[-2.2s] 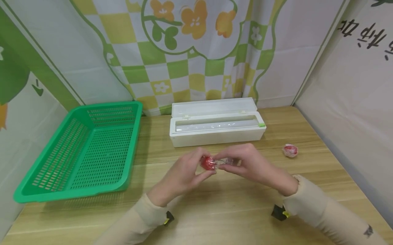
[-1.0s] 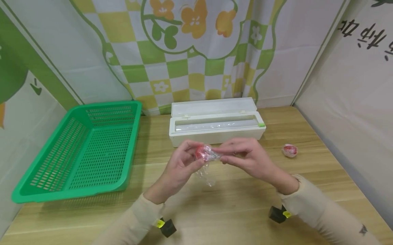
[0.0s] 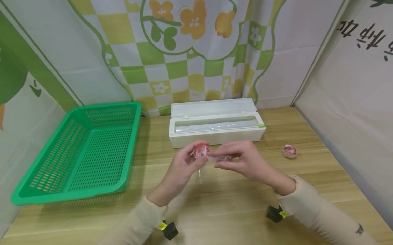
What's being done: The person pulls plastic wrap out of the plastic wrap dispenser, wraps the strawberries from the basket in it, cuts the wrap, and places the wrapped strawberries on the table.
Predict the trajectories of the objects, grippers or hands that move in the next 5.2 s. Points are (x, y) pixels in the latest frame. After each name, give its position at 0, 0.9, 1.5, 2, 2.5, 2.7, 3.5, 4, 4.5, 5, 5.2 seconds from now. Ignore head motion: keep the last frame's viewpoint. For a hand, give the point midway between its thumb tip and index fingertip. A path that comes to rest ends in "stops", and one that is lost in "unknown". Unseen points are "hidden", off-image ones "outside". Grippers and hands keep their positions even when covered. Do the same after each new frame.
strawberry in clear plastic wrap: (201, 151) (207, 155) (207, 156) (209, 159) (206, 158) (207, 158) (207, 158) (209, 154) stops
left hand: (203, 149) (207, 152) (205, 151) (207, 152) (206, 154) (207, 155) (208, 156) (207, 152) (206, 151) (206, 151) (207, 154)

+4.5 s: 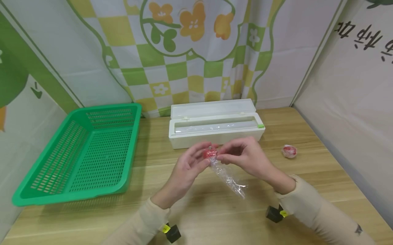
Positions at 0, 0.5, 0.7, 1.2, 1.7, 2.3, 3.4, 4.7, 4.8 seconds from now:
strawberry in clear plastic wrap: (210, 153) (212, 154) (211, 156) (210, 159) (208, 158) (209, 159) (204, 158) (208, 167) (208, 167)
left hand: (206, 151) (206, 152) (207, 154) (208, 157) (206, 155) (205, 156) (201, 154) (206, 163) (206, 161)
right hand: (212, 156) (213, 154) (211, 154) (209, 159) (208, 158) (207, 161) (214, 168) (209, 165) (209, 164)

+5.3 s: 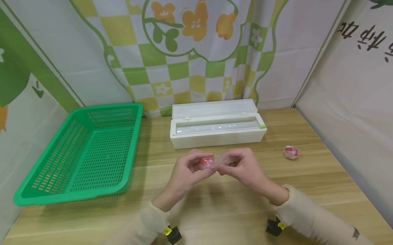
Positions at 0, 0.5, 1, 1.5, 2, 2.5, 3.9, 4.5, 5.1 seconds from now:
strawberry in clear plastic wrap: (207, 163) (208, 165) (210, 164) (211, 162) (209, 160) (209, 158) (211, 151) (214, 156) (213, 156)
left hand: (208, 162) (210, 164) (211, 163) (211, 160) (211, 158) (209, 155) (209, 149) (213, 153) (213, 153)
right hand: (209, 164) (210, 164) (214, 162) (214, 162) (213, 159) stops

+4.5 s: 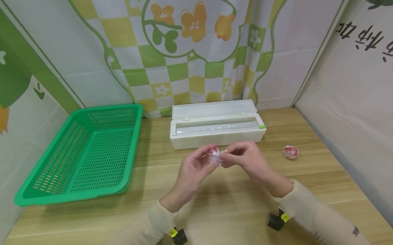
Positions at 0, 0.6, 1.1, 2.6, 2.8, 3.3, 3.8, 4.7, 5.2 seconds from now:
strawberry in clear plastic wrap: (214, 156) (213, 156) (212, 153) (212, 159) (213, 161) (216, 160) (218, 159) (223, 154) (222, 155)

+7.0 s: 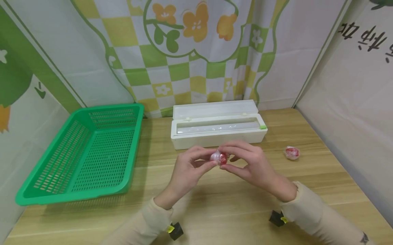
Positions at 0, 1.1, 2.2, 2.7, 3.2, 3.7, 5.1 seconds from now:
strawberry in clear plastic wrap: (219, 158) (223, 156) (279, 151) (297, 161) (300, 167) (299, 167) hidden
left hand: (212, 156) (210, 153) (181, 140) stops
right hand: (214, 158) (220, 156) (276, 152) (293, 159) (296, 163) (293, 162) unknown

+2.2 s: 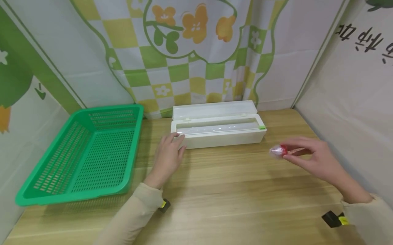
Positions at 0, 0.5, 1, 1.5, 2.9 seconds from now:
strawberry in clear plastic wrap: (278, 151) (296, 161) (299, 166) (298, 167) hidden
right hand: (275, 151) (292, 159) (295, 163) (292, 162) unknown

